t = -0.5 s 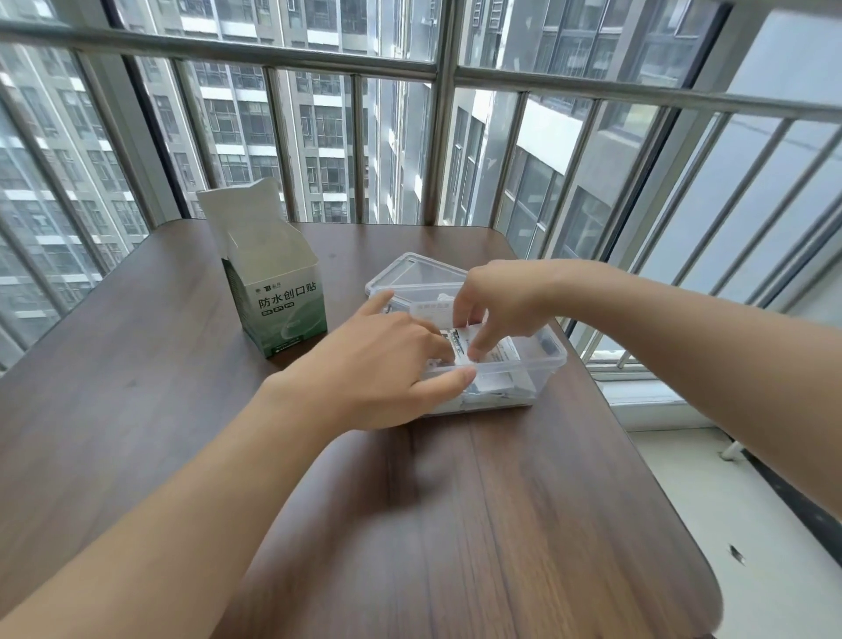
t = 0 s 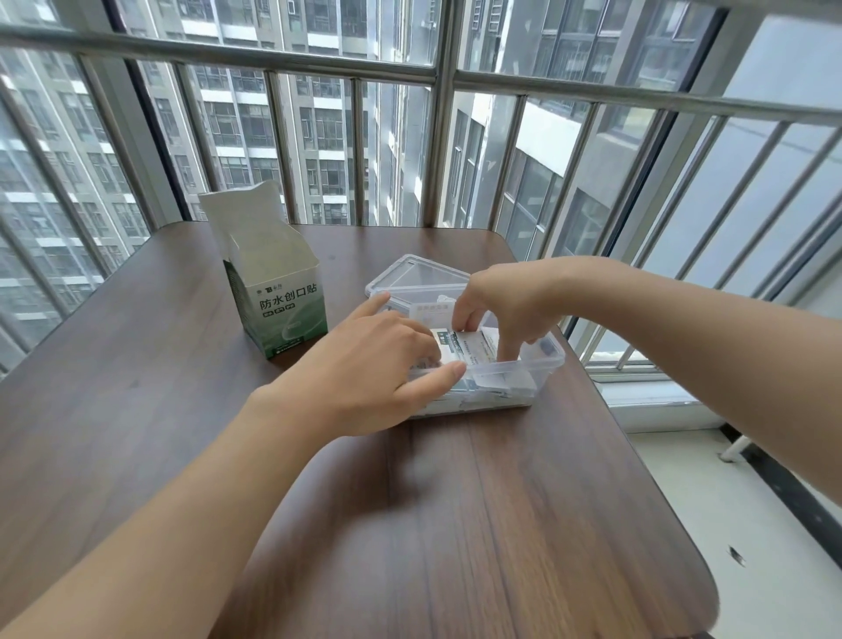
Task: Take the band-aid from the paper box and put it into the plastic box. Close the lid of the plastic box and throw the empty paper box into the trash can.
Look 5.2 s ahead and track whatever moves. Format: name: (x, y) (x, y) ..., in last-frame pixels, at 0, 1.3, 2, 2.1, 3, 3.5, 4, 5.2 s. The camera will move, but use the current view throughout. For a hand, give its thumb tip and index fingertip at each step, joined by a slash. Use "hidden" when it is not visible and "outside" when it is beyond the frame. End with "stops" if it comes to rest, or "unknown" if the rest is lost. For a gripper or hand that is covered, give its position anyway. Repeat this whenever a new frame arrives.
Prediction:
clear plastic lid: (418, 282) (449, 283) (536, 199) (499, 273) (461, 326) (459, 322) (456, 320) hidden
left hand: (464, 359)/(435, 372) (377, 308)/(358, 271) (392, 312)/(381, 307) (387, 307)/(382, 305) (382, 314)/(365, 322) (369, 313)/(355, 359) (375, 303)/(353, 338) outside
right hand: (500, 359)/(457, 327) (495, 283)/(511, 282) (585, 221)/(574, 217) (555, 254)/(544, 249) (506, 283)/(523, 326) (532, 321)/(549, 354) (552, 311)/(554, 321) unknown

